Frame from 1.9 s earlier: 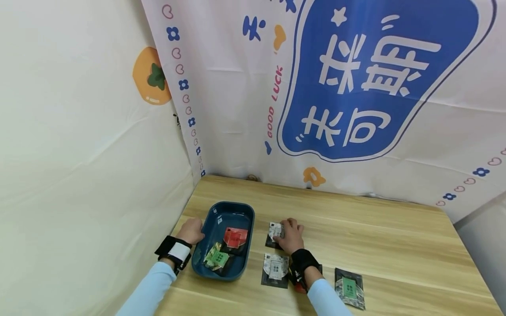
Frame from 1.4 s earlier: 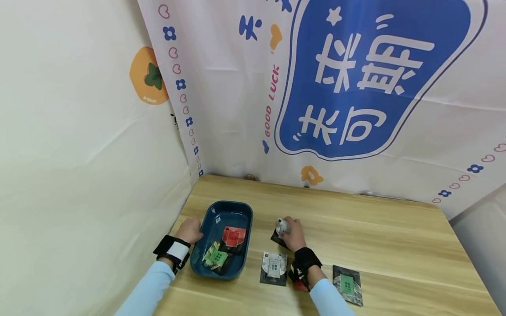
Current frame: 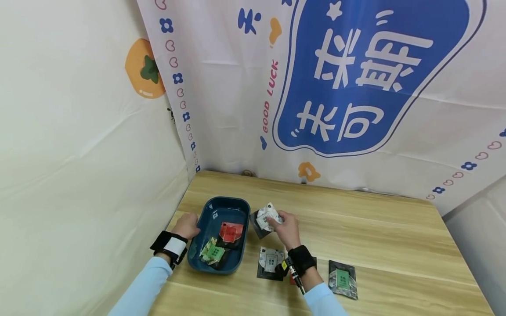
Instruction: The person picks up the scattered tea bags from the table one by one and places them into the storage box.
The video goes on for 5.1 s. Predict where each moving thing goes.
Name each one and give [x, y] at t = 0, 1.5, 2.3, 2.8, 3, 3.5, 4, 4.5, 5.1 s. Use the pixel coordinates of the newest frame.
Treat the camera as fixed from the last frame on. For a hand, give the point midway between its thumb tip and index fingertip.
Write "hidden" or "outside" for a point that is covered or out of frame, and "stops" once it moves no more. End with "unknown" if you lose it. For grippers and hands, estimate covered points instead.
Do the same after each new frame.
white and black tea bag: [265, 219] [256, 220] [250, 223] [249, 224] [248, 224] [245, 227] [243, 226] [239, 225] [238, 224]
right hand: [262, 216] [253, 216] [247, 218] [246, 220] [246, 220] [243, 222] [240, 222] [237, 221] [234, 222]

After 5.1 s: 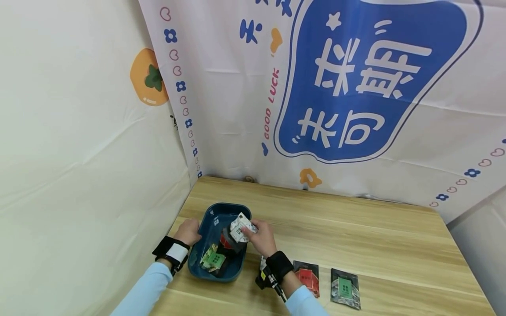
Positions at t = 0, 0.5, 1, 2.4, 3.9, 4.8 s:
white and black tea bag: [239, 230] [237, 229] [236, 230] [224, 241] stops
white and black tea bag: [263, 264] [263, 264] [263, 264] [263, 264] [272, 261] [277, 248]
right hand: [236, 227] [235, 227] [233, 227] [262, 235] [266, 257] [272, 243]

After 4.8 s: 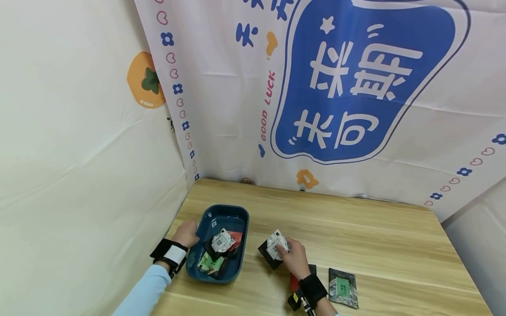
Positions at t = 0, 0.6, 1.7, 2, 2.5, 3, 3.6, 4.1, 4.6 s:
white and black tea bag: [274, 248] [272, 244] [267, 240] [264, 239] [260, 238] [258, 238] [254, 237] stops
right hand: [270, 244] [267, 240] [263, 236] [260, 236] [255, 236] [253, 233] [250, 232] stops

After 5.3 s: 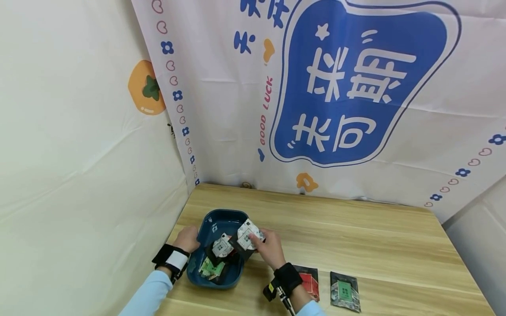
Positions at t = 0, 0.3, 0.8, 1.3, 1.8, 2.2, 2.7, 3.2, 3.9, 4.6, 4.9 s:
white and black tea bag: [247, 237] [245, 238] [242, 238] [240, 238] [239, 238] [237, 238] [233, 239] [230, 240] [230, 246] stops
right hand: [243, 235] [241, 235] [237, 235] [236, 235] [234, 236] [235, 237] [232, 237] [229, 239] [243, 234] [294, 261] [299, 270]

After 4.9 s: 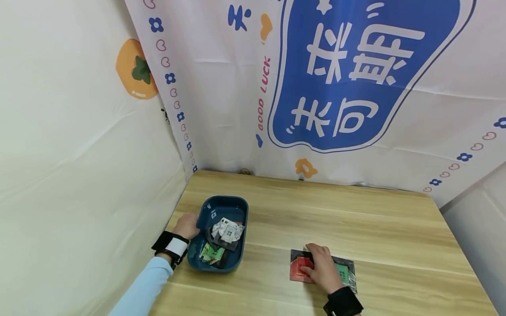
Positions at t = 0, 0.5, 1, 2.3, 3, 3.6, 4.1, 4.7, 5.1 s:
red and black tea bag: [301, 266] [302, 267] [301, 268] [302, 248] [298, 247] [288, 245] [284, 242] [278, 241] [274, 242]
right hand: [297, 257] [297, 260] [297, 264] [298, 248] [293, 245] [284, 243] [279, 241] [273, 240] [268, 240]

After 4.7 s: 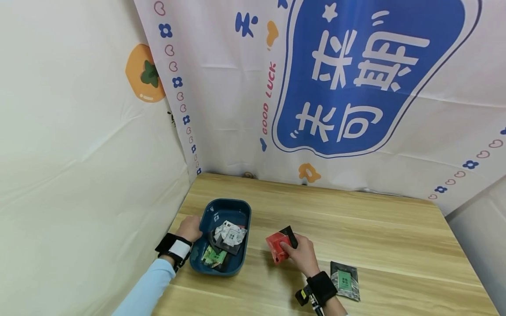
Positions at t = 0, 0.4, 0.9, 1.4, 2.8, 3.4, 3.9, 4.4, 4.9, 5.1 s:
red and black tea bag: [281, 244] [277, 245] [274, 245] [273, 244] [262, 243] [259, 242] [258, 241] [255, 240] [251, 240] [250, 239]
right hand: [275, 244] [271, 244] [269, 244] [268, 243] [256, 241] [253, 239] [253, 240] [251, 239] stops

